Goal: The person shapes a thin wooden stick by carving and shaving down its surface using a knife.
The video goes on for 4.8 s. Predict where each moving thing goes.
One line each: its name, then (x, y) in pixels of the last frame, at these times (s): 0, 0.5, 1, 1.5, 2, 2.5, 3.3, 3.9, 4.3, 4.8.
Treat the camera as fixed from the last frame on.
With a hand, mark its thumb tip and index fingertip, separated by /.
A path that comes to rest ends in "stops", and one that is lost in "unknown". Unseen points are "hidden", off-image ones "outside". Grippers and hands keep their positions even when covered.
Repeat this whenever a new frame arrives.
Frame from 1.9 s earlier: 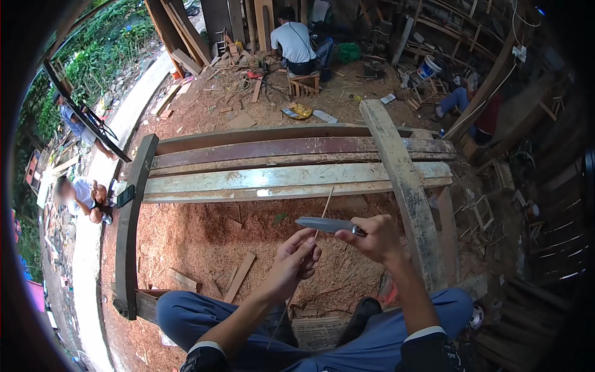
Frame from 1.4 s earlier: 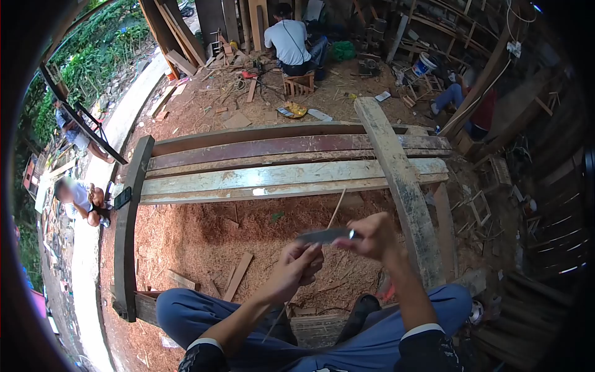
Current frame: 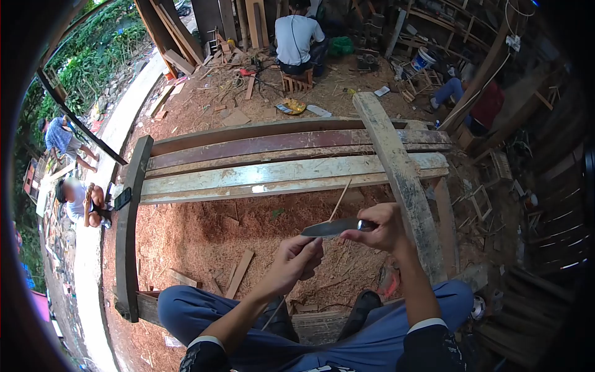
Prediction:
knife with dark handle: (342, 226) (364, 191) (345, 195) (316, 239) (361, 196) (349, 189) (385, 167) (324, 197) stops
thin wooden stick: (311, 253) (304, 244) (298, 252) (305, 254) (304, 257) (294, 254) (290, 256) (268, 255) (280, 153) (301, 132)
left hand: (318, 242)/(325, 225) (310, 228)/(317, 212) (303, 228)/(310, 215) (310, 240)/(317, 223) (314, 239)/(322, 224) (296, 230)/(303, 217) (295, 231)/(301, 223) (305, 218)/(314, 221) (290, 204)/(302, 209) (308, 204)/(316, 206)
right hand: (340, 239)/(364, 228) (370, 189)/(383, 199) (345, 207)/(363, 212) (317, 251)/(342, 241) (359, 206)/(382, 211) (351, 201)/(371, 210) (387, 178)/(393, 191) (333, 212)/(338, 195) (315, 213)/(314, 216) (317, 212)/(314, 221)

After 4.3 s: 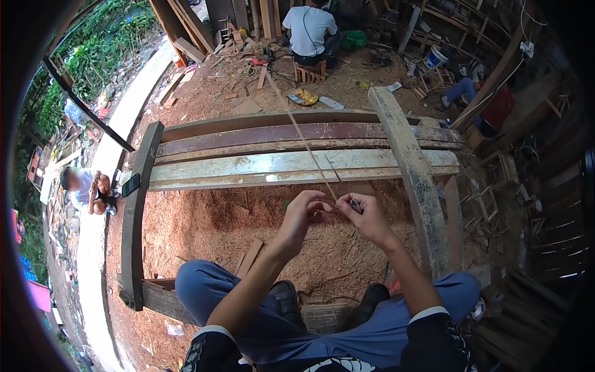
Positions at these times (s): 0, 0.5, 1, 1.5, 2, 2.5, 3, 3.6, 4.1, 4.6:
knife with dark handle: (342, 184) (347, 185) (371, 205) (385, 227) (416, 228) (424, 230) stops
thin wooden stick: (305, 141) (328, 121) (365, 140) (392, 184) (426, 199) (437, 205) stops
left hand: (315, 193)/(325, 199) (333, 194)/(340, 196) (343, 200)/(345, 205) (365, 229)/(364, 232) (410, 229)/(410, 229) (417, 230)/(418, 232) stops
right hand: (338, 203)/(337, 206) (341, 202)/(336, 211) (378, 220)/(383, 219) (394, 235)/(394, 229) (423, 235)/(425, 232) (430, 235)/(433, 234) stops

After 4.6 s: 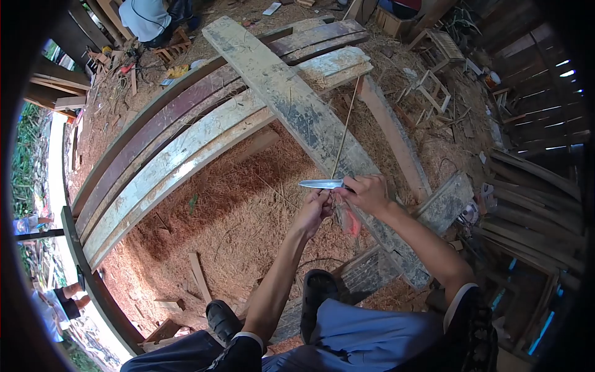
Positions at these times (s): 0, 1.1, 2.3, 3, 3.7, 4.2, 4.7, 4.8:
knife with dark handle: (332, 184) (332, 181) (333, 166) (333, 171) (340, 208) (346, 198) (350, 194) (349, 195)
thin wooden stick: (345, 134) (337, 159) (320, 186) (341, 159) (347, 159) (362, 151) stops
left hand: (329, 190)/(331, 192) (313, 220)/(319, 226) (293, 233)/(300, 230) (321, 204)/(326, 198) (331, 206)/(334, 209) (336, 206)/(338, 205) (341, 196)/(343, 197) (341, 195)/(342, 198)
right hand: (338, 191)/(351, 187) (336, 188)/(348, 184) (337, 175)/(350, 175) (339, 180)/(350, 175) (352, 216)/(359, 211) (355, 207)/(362, 200) (353, 202)/(366, 196) (353, 202)/(365, 197)

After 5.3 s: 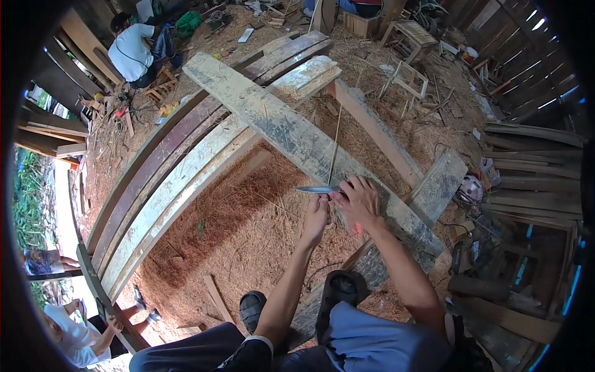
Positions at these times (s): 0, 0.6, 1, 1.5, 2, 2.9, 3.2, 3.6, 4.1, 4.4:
left hand: (325, 195)/(329, 198) (319, 196)/(325, 200) (320, 192)/(325, 195) (318, 197)/(323, 197) (323, 198)/(329, 198) (322, 206)/(325, 207) (314, 207)/(321, 211) (314, 195)/(319, 199) stops

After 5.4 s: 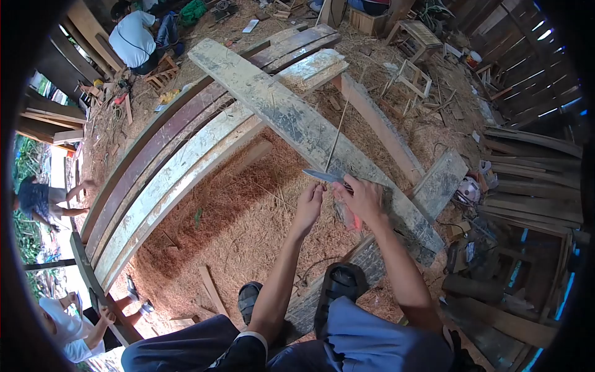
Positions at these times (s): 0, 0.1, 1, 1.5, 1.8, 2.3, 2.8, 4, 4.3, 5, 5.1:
left hand: (320, 185)/(326, 189) (323, 184)/(327, 182) (321, 202)/(326, 207) (325, 180)/(329, 186) (326, 181)/(331, 185) (327, 189)/(330, 193) (324, 204)/(327, 212) (325, 183)/(328, 186) (324, 187)/(327, 189) (322, 191)/(323, 192) (322, 192)/(323, 194)

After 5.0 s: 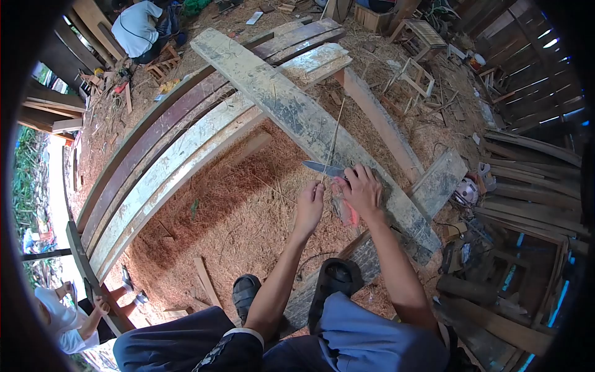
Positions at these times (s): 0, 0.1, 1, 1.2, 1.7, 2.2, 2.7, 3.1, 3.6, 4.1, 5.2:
knife with dark handle: (333, 171) (333, 171) (336, 165) (336, 165) (336, 165) (337, 165) (337, 166) (336, 165) (337, 166) (341, 156) (309, 177)
thin wooden stick: (333, 141) (332, 141) (333, 155) (327, 171) (322, 186) (318, 192) (316, 199) (309, 214) (311, 206) (306, 219) (279, 215)
left hand: (320, 185)/(322, 186) (321, 186)/(322, 187) (316, 194)/(322, 199) (323, 177)/(331, 179) (319, 196)/(327, 195) (322, 177)/(330, 176) (322, 188)/(328, 185) (315, 204)/(323, 200) (321, 181)/(328, 179) (318, 198)/(325, 195) (279, 184)/(284, 172)
right hand: (338, 179)/(350, 176) (338, 179)/(351, 177) (340, 173)/(353, 173) (339, 173)/(353, 174) (337, 174)/(352, 173) (339, 173)/(353, 173) (338, 174)/(353, 173) (339, 175)/(353, 173) (339, 174)/(354, 174) (343, 167)/(358, 169) (321, 180)/(319, 203)

